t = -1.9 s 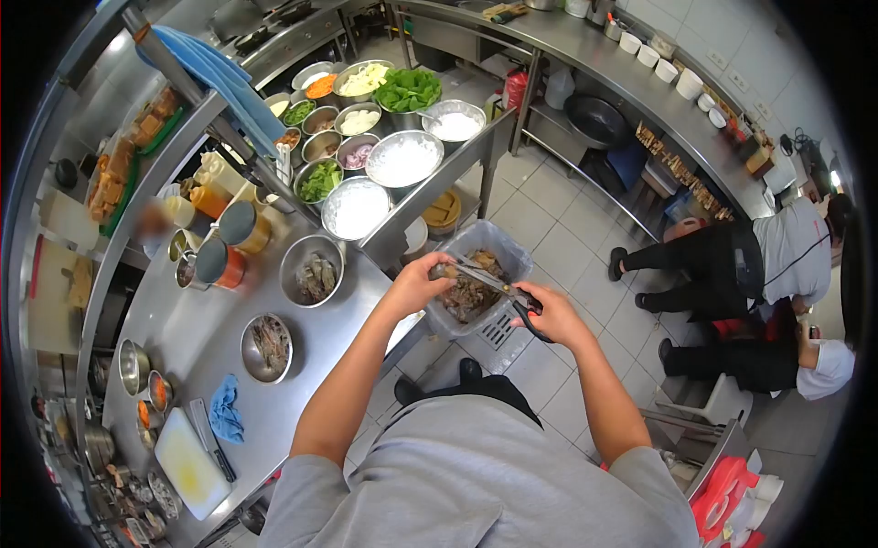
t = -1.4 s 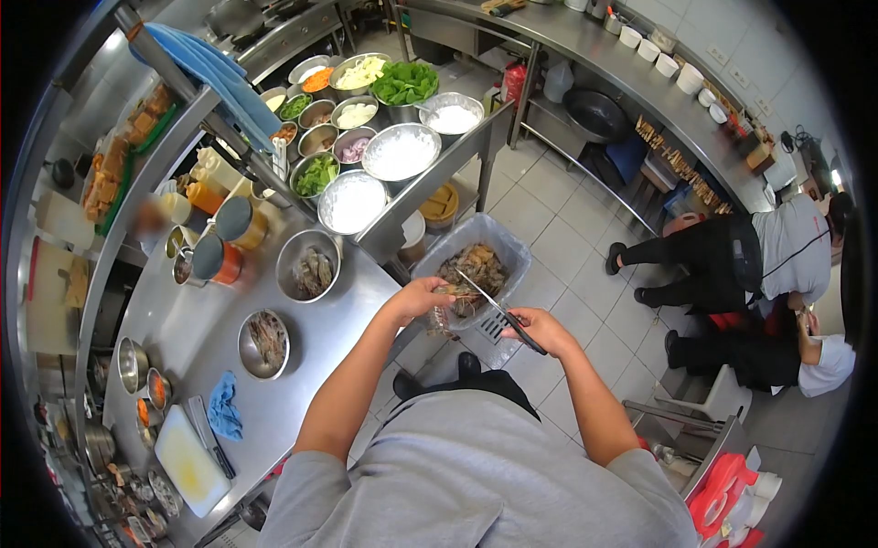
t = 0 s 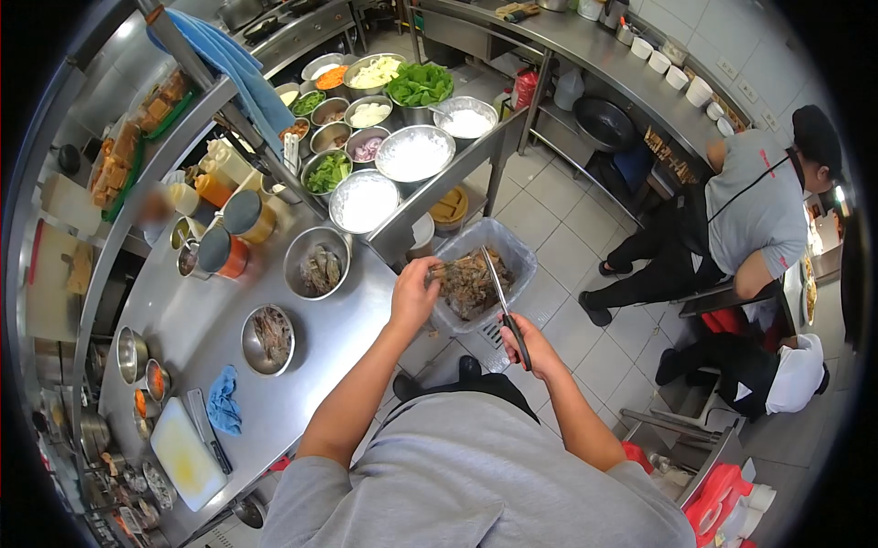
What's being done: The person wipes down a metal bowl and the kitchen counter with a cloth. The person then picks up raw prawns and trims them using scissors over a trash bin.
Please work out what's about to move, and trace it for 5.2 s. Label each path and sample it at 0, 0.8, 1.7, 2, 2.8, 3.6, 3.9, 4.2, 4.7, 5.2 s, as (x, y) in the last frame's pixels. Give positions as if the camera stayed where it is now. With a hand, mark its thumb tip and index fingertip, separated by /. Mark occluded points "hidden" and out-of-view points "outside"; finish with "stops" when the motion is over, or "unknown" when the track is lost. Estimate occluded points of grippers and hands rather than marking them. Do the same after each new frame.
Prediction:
black-handled kitchen scissors: (506, 311) (508, 312) (498, 314) (495, 322) (492, 326) (507, 312) (512, 317) (512, 313) (518, 309) (519, 313)
raw prawn: (438, 271) (423, 261) (443, 264) (444, 267) (448, 266) (441, 263) (428, 259) (430, 271) stops
left hand: (437, 281)/(436, 263) (432, 268)/(422, 254) (456, 268)/(442, 255) (457, 271)/(443, 260) (462, 274)/(445, 258) (453, 274)/(437, 255) (437, 270)/(424, 256) (433, 279)/(430, 265) (433, 284)/(435, 268) (438, 284)/(443, 269)
right hand: (499, 331)/(497, 321) (498, 333)/(499, 321) (498, 346)/(513, 308) (494, 351)/(505, 326) (488, 350)/(494, 333) (497, 342)/(516, 316) (504, 345)/(527, 317) (506, 338)/(513, 319) (530, 352)/(533, 304) (532, 358)/(532, 310)

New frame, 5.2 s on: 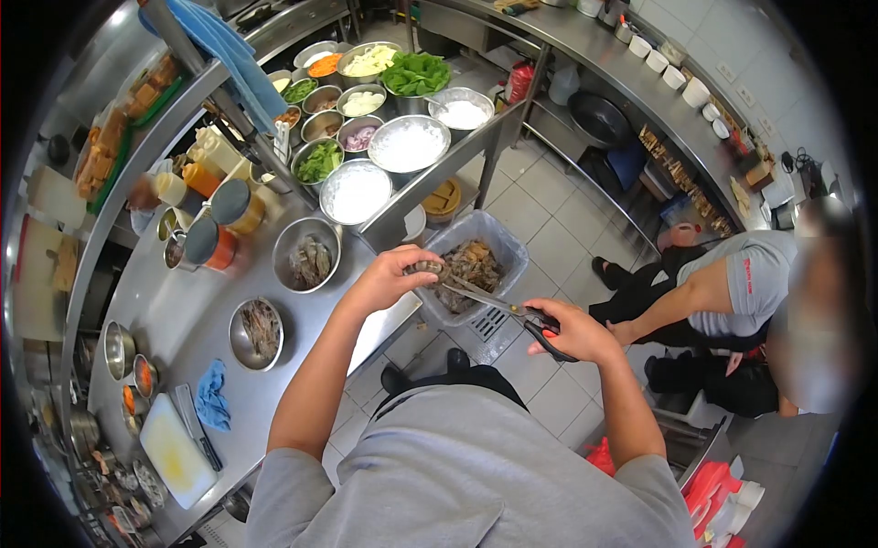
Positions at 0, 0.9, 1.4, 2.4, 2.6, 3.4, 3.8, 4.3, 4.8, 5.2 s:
black-handled kitchen scissors: (516, 310) (511, 306) (504, 321) (500, 335) stops
raw prawn: (428, 267) (420, 262) (412, 271) (417, 284) stops
left hand: (434, 279)/(439, 264) (424, 271)/(430, 260) (418, 284)/(427, 267) (423, 304)/(439, 284) (427, 303)/(441, 282) (428, 291)/(438, 277) (429, 297)/(439, 283) (430, 293)/(443, 277) (428, 295)/(438, 279) (431, 303)/(439, 285)
right hand: (528, 355)/(528, 307) (524, 350)/(528, 300) (521, 360)/(510, 323) (517, 373)/(496, 347) (520, 374)/(497, 345) (526, 373)/(495, 346) (520, 372)/(494, 344) (515, 372)/(492, 340) (526, 376)/(494, 343) (519, 369)/(493, 340)

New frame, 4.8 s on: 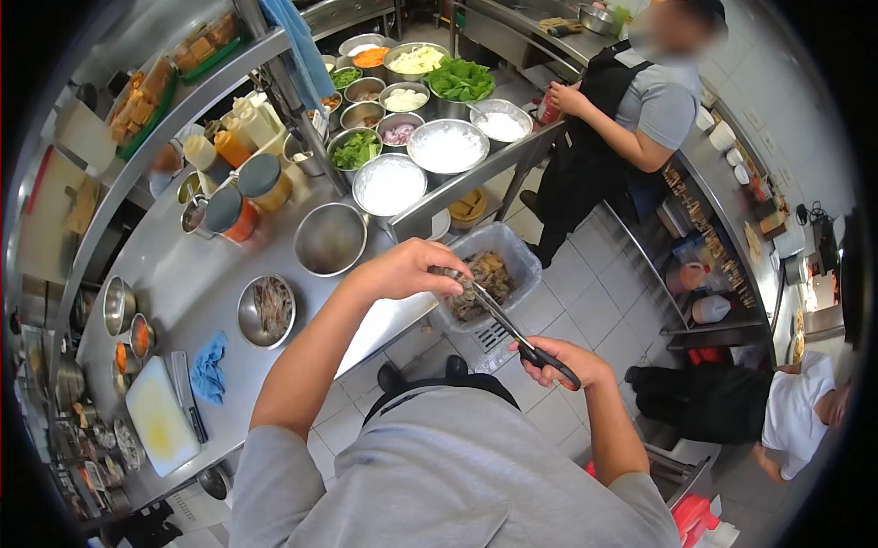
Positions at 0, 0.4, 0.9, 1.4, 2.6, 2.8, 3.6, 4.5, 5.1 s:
left hand: (460, 292)/(469, 278) (461, 300)/(469, 285) (464, 297)/(475, 280) (459, 301)/(467, 287) (469, 310)/(476, 294) (467, 309)/(474, 292) (460, 298)/(469, 284) stops

